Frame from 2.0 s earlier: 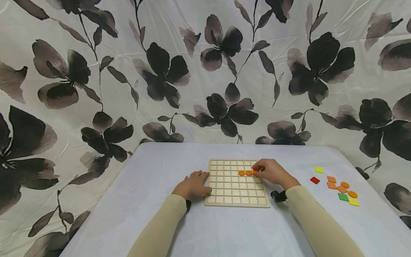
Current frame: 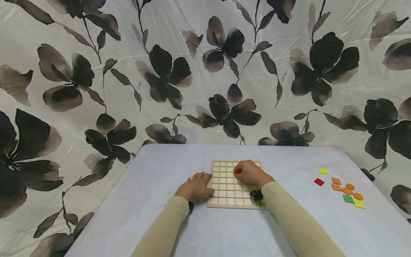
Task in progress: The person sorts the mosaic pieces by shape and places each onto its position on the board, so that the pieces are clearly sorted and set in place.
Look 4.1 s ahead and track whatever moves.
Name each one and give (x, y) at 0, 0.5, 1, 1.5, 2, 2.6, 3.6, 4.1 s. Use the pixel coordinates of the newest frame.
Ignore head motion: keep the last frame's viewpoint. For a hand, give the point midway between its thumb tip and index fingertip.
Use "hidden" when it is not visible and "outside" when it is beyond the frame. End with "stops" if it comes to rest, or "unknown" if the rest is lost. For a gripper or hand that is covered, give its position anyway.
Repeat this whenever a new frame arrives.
right hand: (229, 173) (228, 174) (230, 174) (238, 172) (251, 170) (268, 170) (299, 173) (317, 177)

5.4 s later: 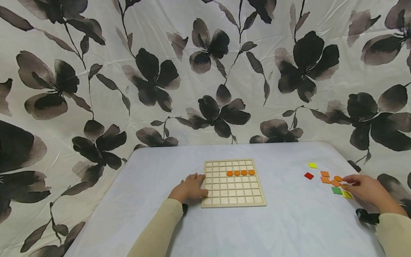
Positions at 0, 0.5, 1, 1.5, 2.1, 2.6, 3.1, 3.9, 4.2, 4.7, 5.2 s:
orange round mosaic piece: (345, 186) (345, 186) (345, 187) (346, 186) (337, 178) (318, 174) (303, 172) (280, 168) (274, 168) (262, 169) (249, 170)
right hand: (336, 184) (337, 188) (338, 188) (338, 188) (325, 180) (307, 175) (292, 172) (271, 168) (265, 168) (254, 169) (240, 170)

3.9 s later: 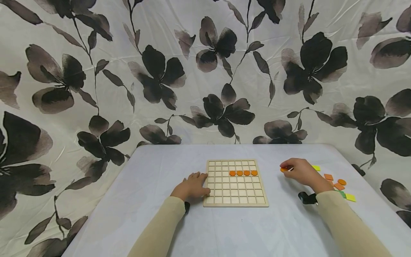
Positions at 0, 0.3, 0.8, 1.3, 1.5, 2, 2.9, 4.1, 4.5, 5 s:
orange round mosaic piece: (284, 169) (278, 169) (266, 170) (253, 170) (248, 171) (240, 171) (229, 171) (225, 174) stops
right hand: (274, 169) (268, 169) (257, 169) (243, 170) (240, 171) (231, 171) (220, 171) (217, 175) (218, 173) (228, 172)

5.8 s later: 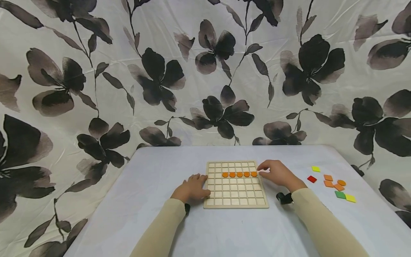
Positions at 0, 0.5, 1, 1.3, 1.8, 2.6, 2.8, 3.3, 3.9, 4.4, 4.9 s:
orange round mosaic piece: (342, 183) (342, 183) (342, 183) (342, 183) (342, 183) (342, 183) (342, 183) (342, 182) (343, 181) (327, 175) (306, 174)
right hand: (252, 171) (266, 171) (282, 172) (293, 172) (310, 174) (332, 181) (334, 183) (334, 185) (331, 182) (317, 177) (295, 174)

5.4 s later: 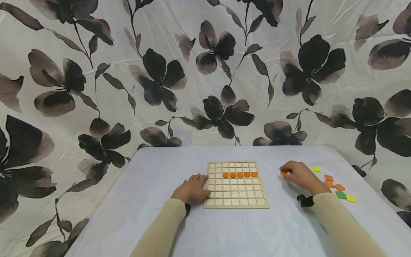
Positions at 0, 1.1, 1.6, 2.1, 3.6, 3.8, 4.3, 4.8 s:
orange round mosaic piece: (284, 172) (252, 172) (241, 171) (232, 173) (219, 173) stops
right hand: (274, 172) (242, 172) (231, 172) (223, 173) (211, 175) stops

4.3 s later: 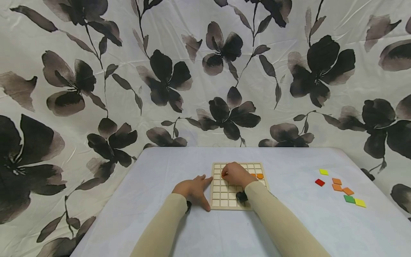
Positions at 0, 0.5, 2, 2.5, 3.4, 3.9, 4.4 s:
right hand: (216, 176) (216, 176) (221, 178) (234, 176) (260, 172) (271, 174) (284, 174)

